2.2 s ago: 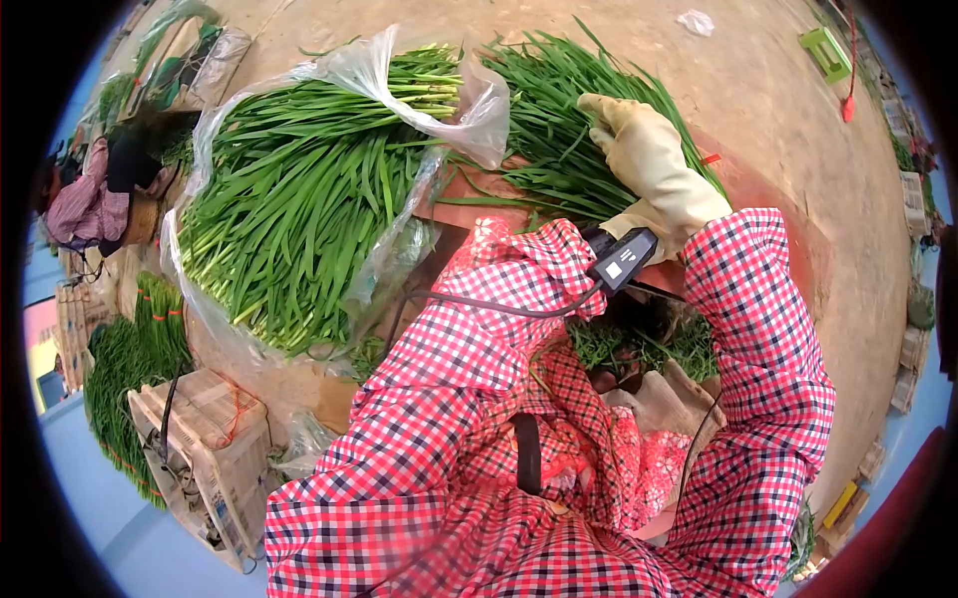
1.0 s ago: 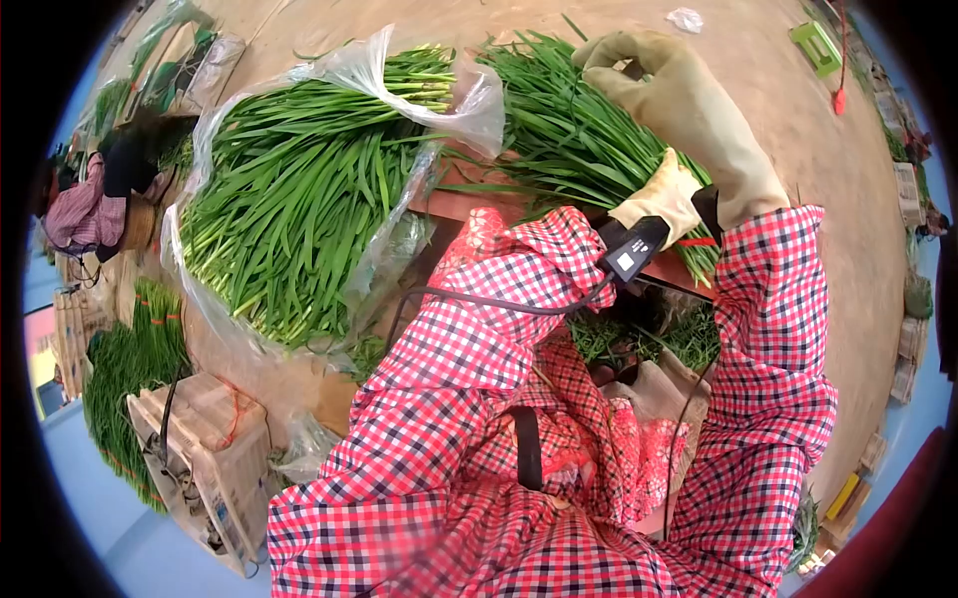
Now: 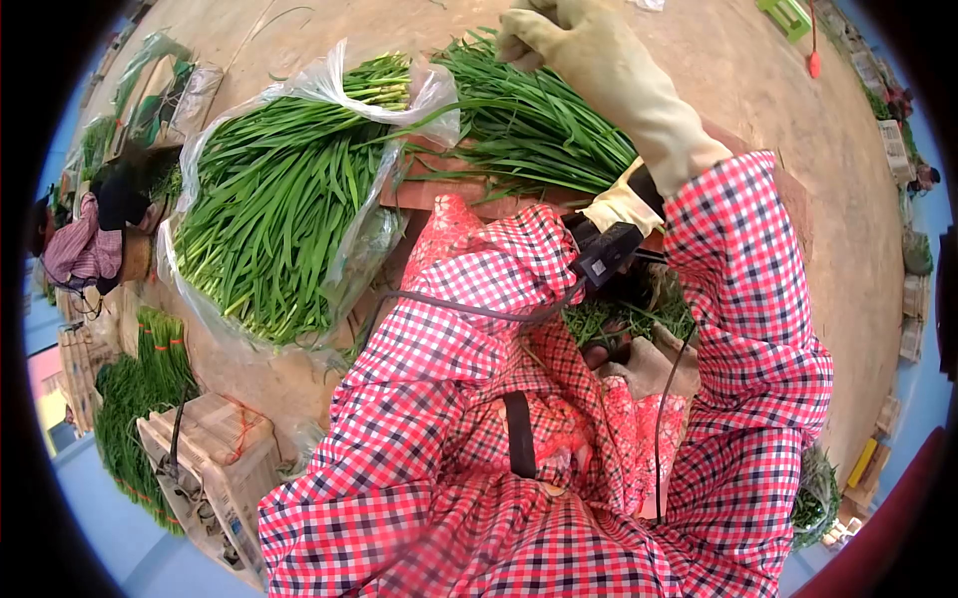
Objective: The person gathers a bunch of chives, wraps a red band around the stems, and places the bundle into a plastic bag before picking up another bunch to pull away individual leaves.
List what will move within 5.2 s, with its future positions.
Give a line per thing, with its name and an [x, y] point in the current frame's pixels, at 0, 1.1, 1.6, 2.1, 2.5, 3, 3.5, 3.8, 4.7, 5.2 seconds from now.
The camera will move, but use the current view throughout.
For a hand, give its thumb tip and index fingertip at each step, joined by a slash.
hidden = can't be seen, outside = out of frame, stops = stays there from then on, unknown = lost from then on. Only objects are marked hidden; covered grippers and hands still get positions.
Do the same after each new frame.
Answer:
bunch of green chives: [539, 127] [557, 126] [560, 130] [558, 126] [550, 122] [551, 117] [617, 127] [622, 132] [621, 134] [596, 140]
single chive leaf: hidden [552, 44] [710, 81] [747, 127] [765, 127] [790, 129] [814, 131] [869, 392] hidden hidden
left hand: [665, 215]/[678, 180] [673, 198]/[680, 180] [660, 200]/[683, 178] [659, 196]/[681, 177] [645, 151]/[666, 144] [658, 193]/[683, 172] [656, 211]/[698, 187] [653, 188]/[691, 169] [624, 179]/[679, 158] [663, 196]/[662, 187]
right hand: [517, 14]/[517, 32] outside [839, 40]/[806, 10] [854, 129]/[828, 100] [647, 119]/[664, 115] [644, 119]/[658, 111] [803, 172]/[800, 159] [804, 436]/[807, 423] [719, 536]/[716, 532] [756, 431]/[762, 416]

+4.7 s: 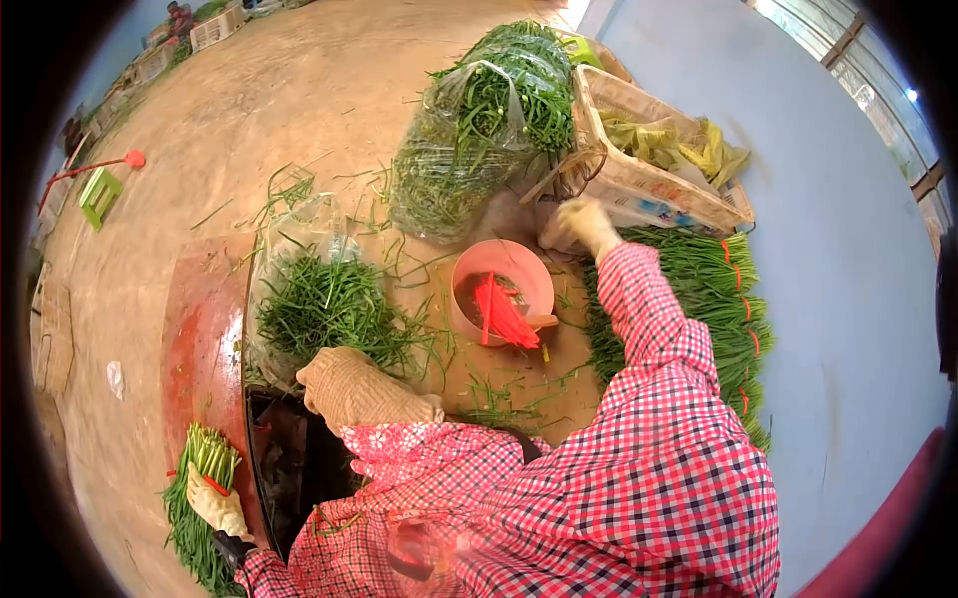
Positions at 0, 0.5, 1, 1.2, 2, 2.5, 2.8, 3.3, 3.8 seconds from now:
bunch of green chives: [198, 516] [209, 531] [213, 557] [220, 542] [224, 533] [218, 526] [219, 547] [217, 530] [218, 534]
single chive leaf: hidden hidden hidden hidden hidden [178, 559] [176, 544] [174, 515] [171, 502]
left hand: [222, 493]/[189, 463] [215, 473]/[209, 479] [193, 503]/[180, 487] [223, 478]/[204, 474] [228, 472]/[218, 465] [217, 467]/[213, 466] [217, 492]/[213, 485] [213, 471]/[199, 468] [212, 474]/[188, 464]
right hand: [562, 211]/[559, 215] [344, 320]/[330, 313] [189, 542]/[188, 541] [189, 553]/[191, 555] [191, 560]/[190, 549] [171, 587]/[175, 580] outside/[187, 597] [162, 521]/[153, 512] [157, 497]/[153, 497]

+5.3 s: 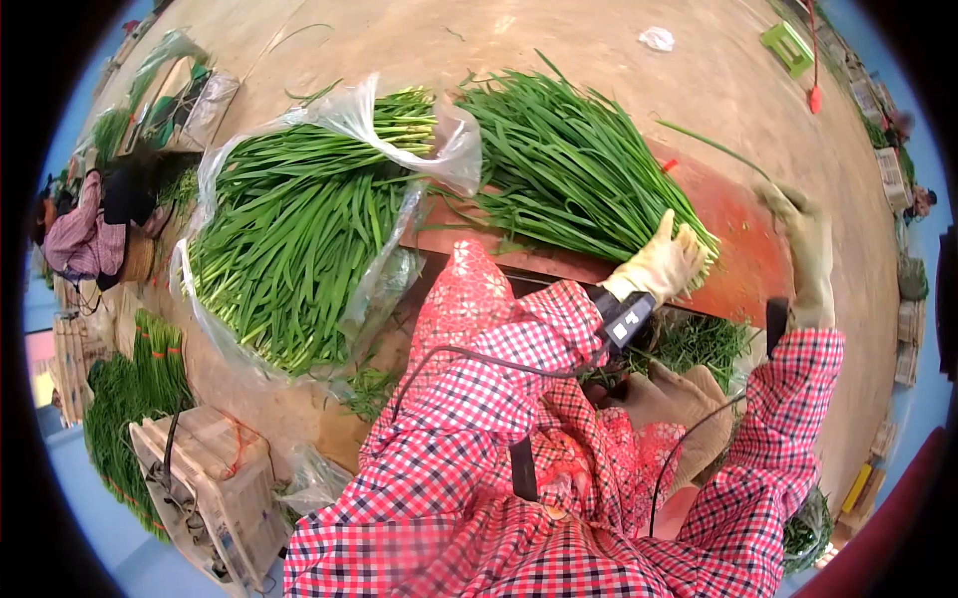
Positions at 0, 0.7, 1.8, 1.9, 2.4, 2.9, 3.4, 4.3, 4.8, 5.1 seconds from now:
bunch of green chives: [576, 172] [555, 180] [561, 191] [562, 192] [567, 187] [580, 180] [586, 179] stops
single chive leaf: [721, 147] hidden [741, 241] stops
leafy chive stalk: hidden hidden hidden hidden hidden [573, 80] [591, 99] [639, 106] [665, 106] [684, 128]
left hand: [682, 275]/[705, 247] [697, 293]/[707, 266] [676, 320]/[686, 299] [676, 319]/[686, 298] [684, 313]/[692, 292] [694, 295]/[700, 274] [693, 286]/[701, 261] [688, 277]/[705, 252] stops
right hand: [768, 191]/[761, 190] [573, 151]/[552, 135] [523, 104]/[532, 81] [525, 101]/[535, 81] [543, 91]/[541, 82] [578, 74]/[572, 67] [602, 69]/[594, 56] [685, 62]/[687, 52] [681, 29]/[675, 12] [758, 61]/[760, 46]

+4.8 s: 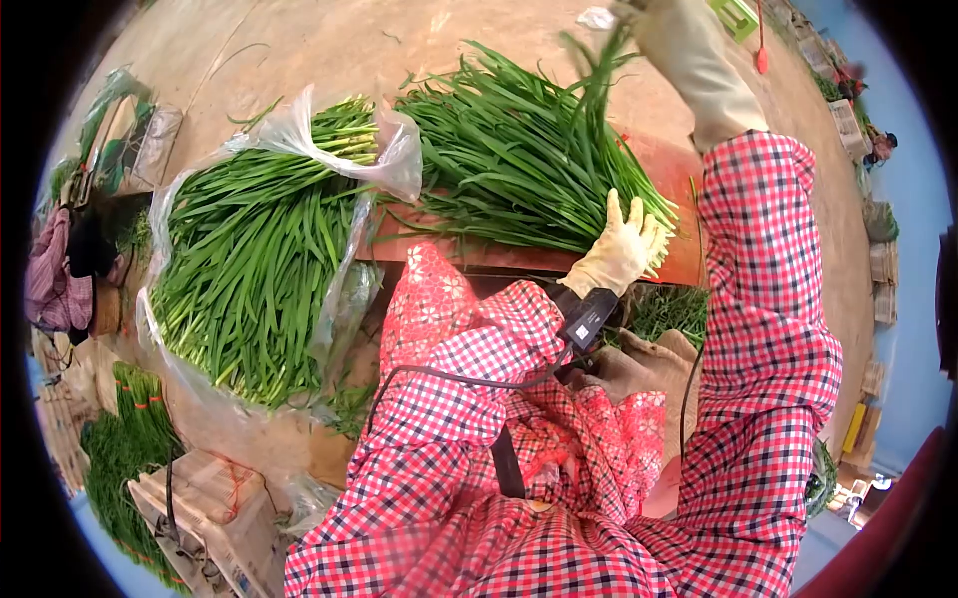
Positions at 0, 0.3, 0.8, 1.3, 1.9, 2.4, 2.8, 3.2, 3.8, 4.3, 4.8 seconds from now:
leafy chive stalk: [599, 87] [622, 106] [661, 125] [682, 137] [676, 118] hidden hidden hidden hidden [652, 109] [622, 132]
left hand: [643, 253]/[660, 226] [639, 256]/[661, 230] [634, 250]/[661, 225] [632, 246]/[651, 228] [620, 247]/[652, 223] [630, 246]/[654, 226] [632, 252]/[643, 229] [625, 264]/[628, 234] [618, 263]/[626, 231] [628, 247]/[652, 232] [629, 239]/[649, 227]
right hand: [609, 6]/outside [694, 29]/[696, 13] [761, 69]/[763, 59] [788, 116]/[793, 107] [762, 79]/[761, 70] [711, 72]/[711, 63] [598, 123]/[590, 113] [586, 130]/[590, 121] [592, 123]/[597, 118] [642, 120]/[635, 115] [618, 154]/[611, 144]

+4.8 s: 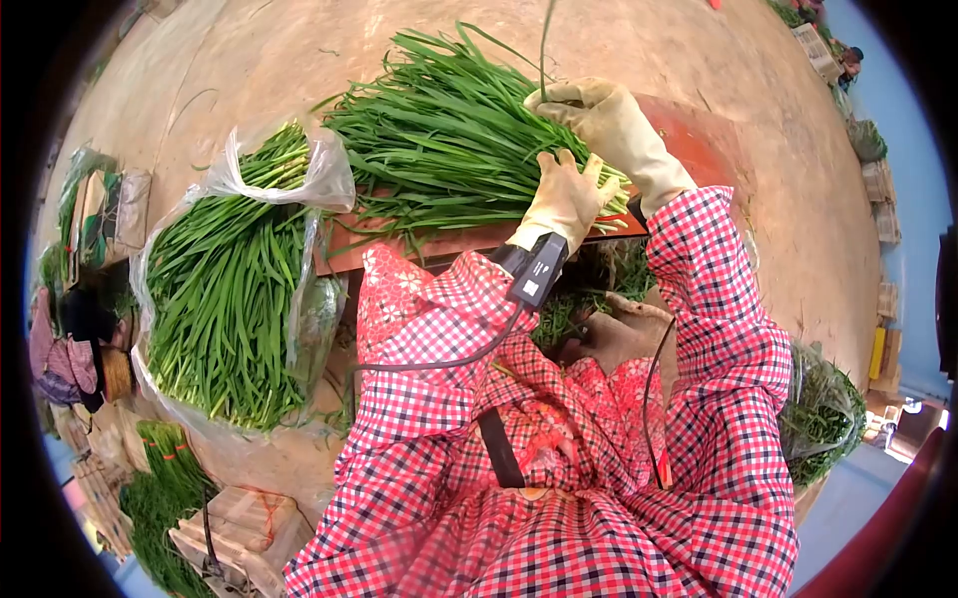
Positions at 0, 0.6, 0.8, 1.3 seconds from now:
leafy chive stalk: [542, 87] [572, 102] [594, 111] [650, 145]
right hand: [541, 111]/[535, 102] [587, 112]/[577, 99] [612, 116]/[605, 105] [661, 141]/[656, 134]

